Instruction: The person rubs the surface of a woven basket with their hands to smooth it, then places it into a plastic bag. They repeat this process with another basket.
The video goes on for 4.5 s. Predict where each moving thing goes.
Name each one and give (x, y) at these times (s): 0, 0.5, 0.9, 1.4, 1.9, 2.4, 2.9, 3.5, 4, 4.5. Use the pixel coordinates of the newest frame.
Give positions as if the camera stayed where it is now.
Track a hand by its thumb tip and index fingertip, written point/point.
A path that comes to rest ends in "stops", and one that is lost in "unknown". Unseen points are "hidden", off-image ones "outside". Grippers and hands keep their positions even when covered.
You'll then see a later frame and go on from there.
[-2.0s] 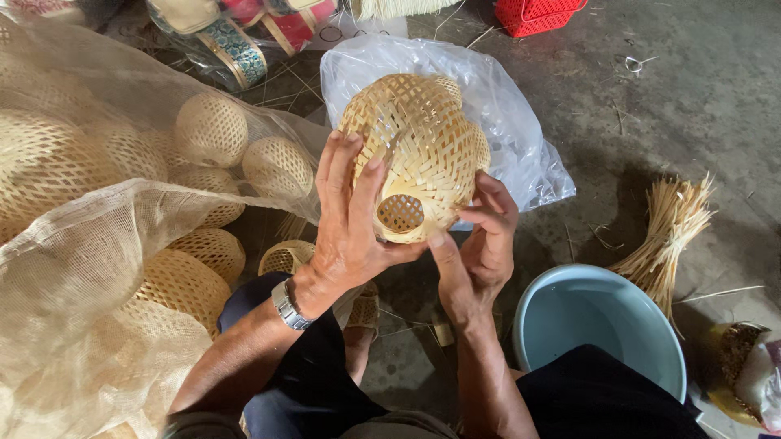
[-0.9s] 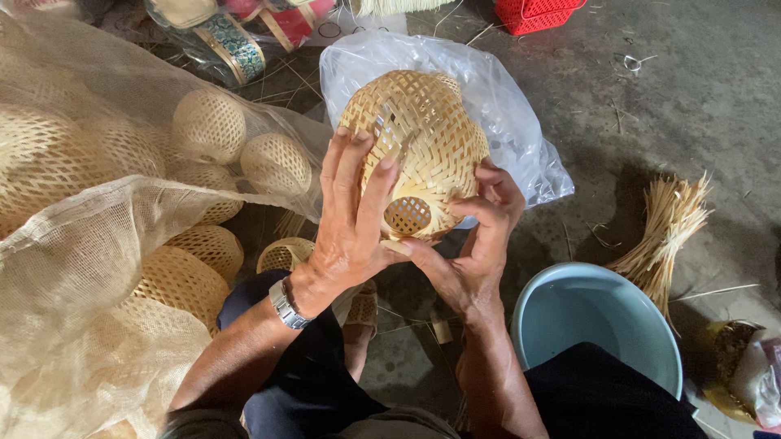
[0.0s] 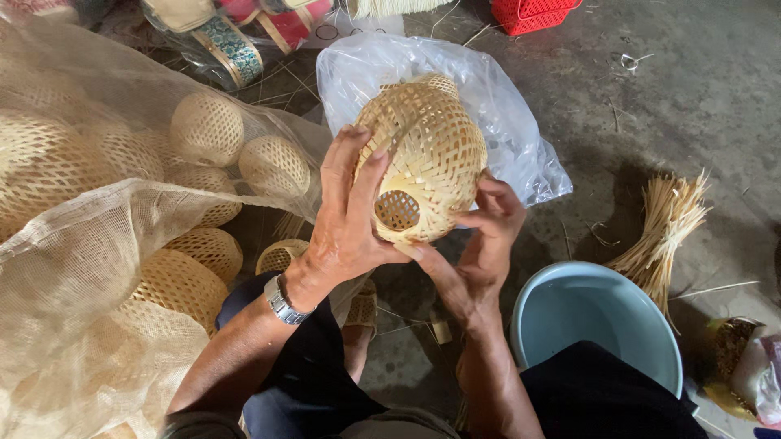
oval woven bamboo basket: (415, 159) (413, 163) (413, 158) (416, 158) (417, 156) (416, 160) (410, 155) (415, 172) (401, 181) (439, 203)
left hand: (431, 243)/(380, 151) (427, 239)/(373, 146) (429, 240)/(366, 145) (432, 249)/(380, 158) (430, 241)/(383, 161) (431, 244)/(385, 162) (428, 248)/(399, 167) (427, 253)/(401, 161) (404, 262)/(424, 176) (418, 284)/(423, 188)
right hand: (408, 246)/(461, 211) (404, 242)/(451, 212) (400, 242)/(445, 216) (411, 248)/(463, 213) (408, 244)/(455, 213) (406, 248)/(454, 219) (397, 245)/(451, 202) (408, 253)/(458, 198) (397, 259)/(442, 181) (462, 271)/(502, 175)

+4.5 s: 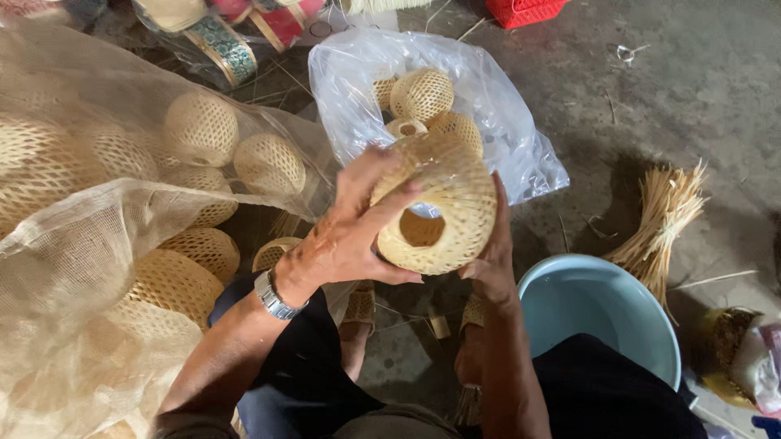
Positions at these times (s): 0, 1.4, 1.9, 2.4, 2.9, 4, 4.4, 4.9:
oval woven bamboo basket: (433, 202) (409, 166) (410, 165) (406, 167) (419, 185) (407, 167) (407, 175) (409, 180)
left hand: (415, 283)/(416, 187) (423, 257)/(376, 164) (428, 265)/(385, 175) (424, 261)/(390, 171) (416, 270)/(398, 173) (424, 245)/(401, 170) (418, 245)/(398, 171) (413, 259)/(404, 166)
right hand: (457, 270)/(498, 173) (407, 257)/(449, 232) (399, 267)/(454, 213) (395, 257)/(448, 219) (449, 252)/(503, 158) (405, 248)/(457, 214) (401, 249)/(450, 220) (400, 254)/(451, 202)

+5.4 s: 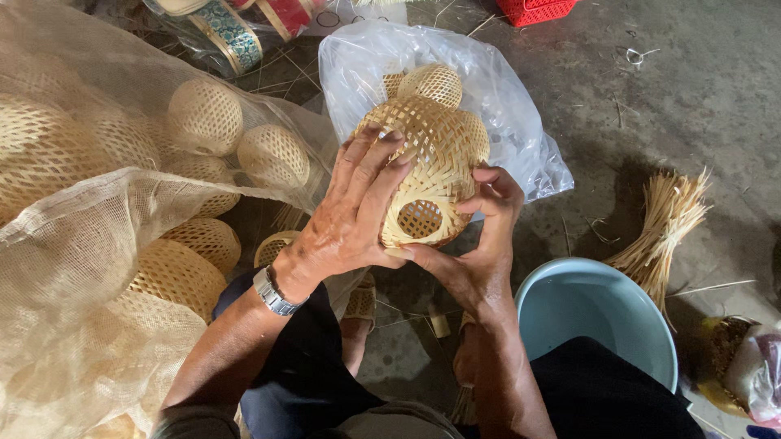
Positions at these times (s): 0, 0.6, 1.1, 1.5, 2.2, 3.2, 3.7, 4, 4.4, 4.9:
oval woven bamboo basket: (414, 173) (428, 199) (440, 182) (431, 180) (414, 177) (410, 174) (419, 189) (433, 193) (426, 185) (416, 179)
left hand: (417, 251)/(405, 158) (413, 276)/(425, 173) (430, 273)/(414, 147) (429, 259)/(414, 154) (416, 247)/(415, 159) (420, 264)/(419, 165) (418, 272)/(418, 172) (419, 279)/(421, 177) (422, 263)/(416, 165) (428, 260)/(412, 169)
right hand: (402, 252)/(460, 204) (453, 249)/(486, 167) (443, 249)/(497, 177) (423, 266)/(489, 197) (402, 246)/(455, 205) (400, 259)/(459, 196) (414, 287)/(482, 183) (438, 267)/(489, 169) (429, 272)/(497, 183) (408, 259)/(464, 204)

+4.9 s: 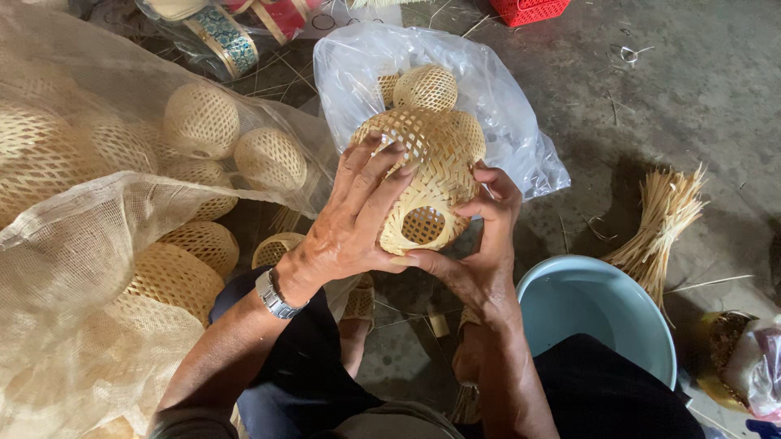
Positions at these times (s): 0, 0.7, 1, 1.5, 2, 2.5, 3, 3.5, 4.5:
oval woven bamboo basket: (412, 179) (411, 181) (417, 187) (411, 186) (412, 192) (427, 197) (438, 186) (424, 180) (443, 230)
left hand: (425, 260)/(408, 169) (419, 262)/(409, 166) (421, 271)/(413, 168) (412, 267)/(417, 178) (427, 267)/(425, 182) (416, 268)/(421, 169) (420, 224)/(408, 148) (411, 200)/(398, 139) (406, 191)/(416, 186)
right hand: (406, 259)/(460, 204) (402, 257)/(456, 207) (406, 269)/(460, 203) (405, 261)/(459, 208) (406, 272)/(452, 208) (439, 283)/(491, 176) (460, 227)/(489, 167) (444, 205)/(475, 159) (498, 237)/(493, 213)

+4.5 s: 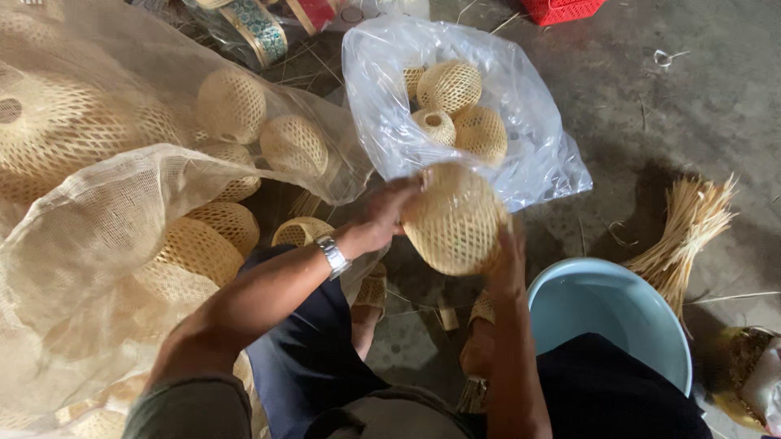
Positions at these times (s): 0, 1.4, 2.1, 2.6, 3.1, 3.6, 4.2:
oval woven bamboo basket: (455, 219) (392, 85) (363, 89) (366, 101) stops
oval woven bamboo basket: (294, 148) (294, 148) (294, 148) (294, 148) (276, 136) (285, 158) (404, 146)
clear plastic bag: (461, 116) (441, 107) (448, 124) (438, 126) stops
left hand: (420, 180)/(430, 177) (331, 99)/(328, 80) (372, 139)/(345, 104) (279, 194)/(262, 170) (265, 147)/(244, 128) (305, 172)/(293, 144) (346, 112)/(363, 111)
right hand: (509, 230)/(506, 207) (374, 103)/(382, 69) (387, 122)/(391, 109) (481, 216)/(482, 212) (455, 238)/(459, 234) (445, 229)/(449, 227) (463, 193)/(453, 161)

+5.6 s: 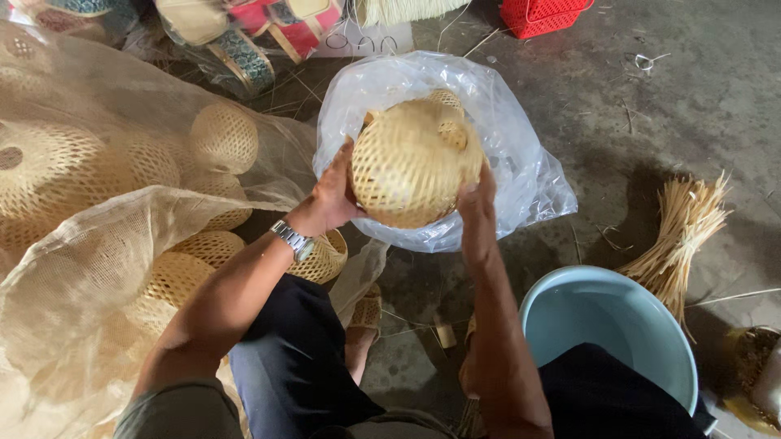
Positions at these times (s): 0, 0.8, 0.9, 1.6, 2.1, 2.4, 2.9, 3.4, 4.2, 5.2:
oval woven bamboo basket: (415, 165) (436, 206) (442, 214) (463, 164) (396, 87) stops
round woven bamboo basket: (314, 254) (314, 254) (314, 254) (314, 254) (314, 254) (314, 254) (303, 251) (315, 247) (427, 163) (368, 163)
clear plastic bag: (442, 151) (442, 151) (442, 151) (429, 145) (427, 117) (424, 137) stops
left hand: (345, 140)/(378, 149) (385, 174)/(400, 196) (391, 186)/(390, 216) (351, 51)/(342, 64) (334, 1)/(328, 2) (294, 127)/(274, 109) (328, 268)/(319, 239) (334, 255)/(331, 241) (375, 163)/(383, 147) (313, 140)/(343, 137)
right hand: (462, 179)/(482, 149) (465, 227)/(488, 181) (471, 237)/(491, 196) (482, 187)/(507, 176) (404, 130)/(411, 121) (456, 190)/(451, 186) (429, 241)/(432, 242) (428, 251)/(432, 250) (480, 228)/(495, 181) (358, 256)/(393, 216)

